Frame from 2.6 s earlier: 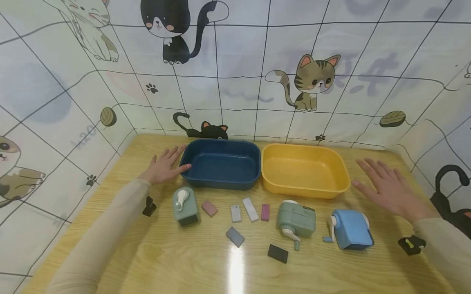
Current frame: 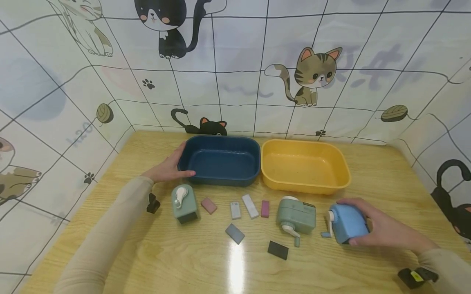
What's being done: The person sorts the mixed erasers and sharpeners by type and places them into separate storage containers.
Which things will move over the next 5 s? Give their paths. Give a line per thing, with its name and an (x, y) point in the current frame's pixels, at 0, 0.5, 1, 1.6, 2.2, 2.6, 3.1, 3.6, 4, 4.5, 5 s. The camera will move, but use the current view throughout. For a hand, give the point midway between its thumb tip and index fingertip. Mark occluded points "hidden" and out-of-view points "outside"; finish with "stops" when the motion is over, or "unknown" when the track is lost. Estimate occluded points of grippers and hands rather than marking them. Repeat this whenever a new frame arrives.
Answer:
blue pencil sharpener: (348, 223) (347, 222) (351, 219) (354, 212) (349, 197) (343, 187) (336, 178) (330, 173) (325, 169) (317, 166) (309, 165)
right hand: (346, 220) (345, 218) (349, 214) (352, 207) (349, 194) (344, 185) (336, 175) (330, 172) (324, 167) (316, 164) (308, 163)

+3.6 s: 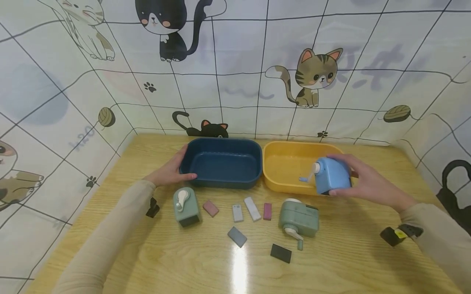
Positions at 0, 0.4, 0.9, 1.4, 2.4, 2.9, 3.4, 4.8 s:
blue pencil sharpener: (333, 175) (327, 171) (319, 168) (311, 167) (297, 165) (290, 167) stops
right hand: (333, 173) (327, 169) (318, 165) (310, 164) (296, 161) (287, 165) (283, 165) (286, 157)

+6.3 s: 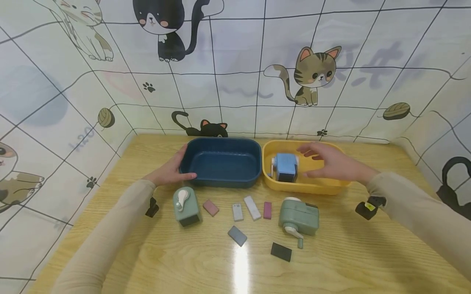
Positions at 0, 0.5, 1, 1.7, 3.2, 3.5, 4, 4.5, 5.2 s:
right hand: (304, 162) (303, 169) (302, 176) (301, 191) (299, 211) (298, 213) (298, 213) (298, 211) (299, 208)

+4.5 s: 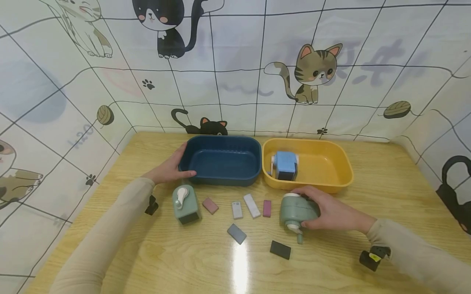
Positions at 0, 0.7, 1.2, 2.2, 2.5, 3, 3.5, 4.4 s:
large green pencil sharpener: (300, 212) (302, 208) (302, 207) (306, 199) (310, 194) (315, 185) (320, 176) (329, 157)
right hand: (298, 210) (299, 207) (300, 206) (306, 198) (309, 194) (316, 184) (321, 174) (329, 156)

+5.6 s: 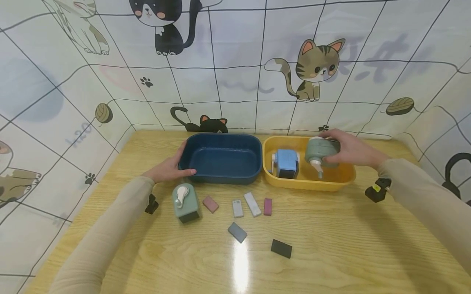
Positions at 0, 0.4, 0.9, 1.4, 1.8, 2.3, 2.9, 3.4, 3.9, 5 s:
large green pencil sharpener: (323, 152) (322, 152) (319, 152) (316, 153) stops
right hand: (324, 148) (322, 148) (319, 148) (316, 151) (313, 154) (314, 148) (313, 148) (311, 151) (299, 159) (272, 179)

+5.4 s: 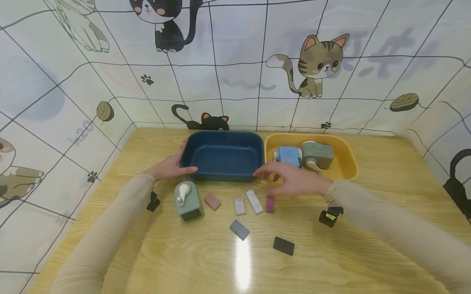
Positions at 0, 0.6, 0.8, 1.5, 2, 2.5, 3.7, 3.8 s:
right hand: (263, 185) (249, 192) (246, 193) (229, 205) (217, 203) (205, 196) (189, 197) (189, 199)

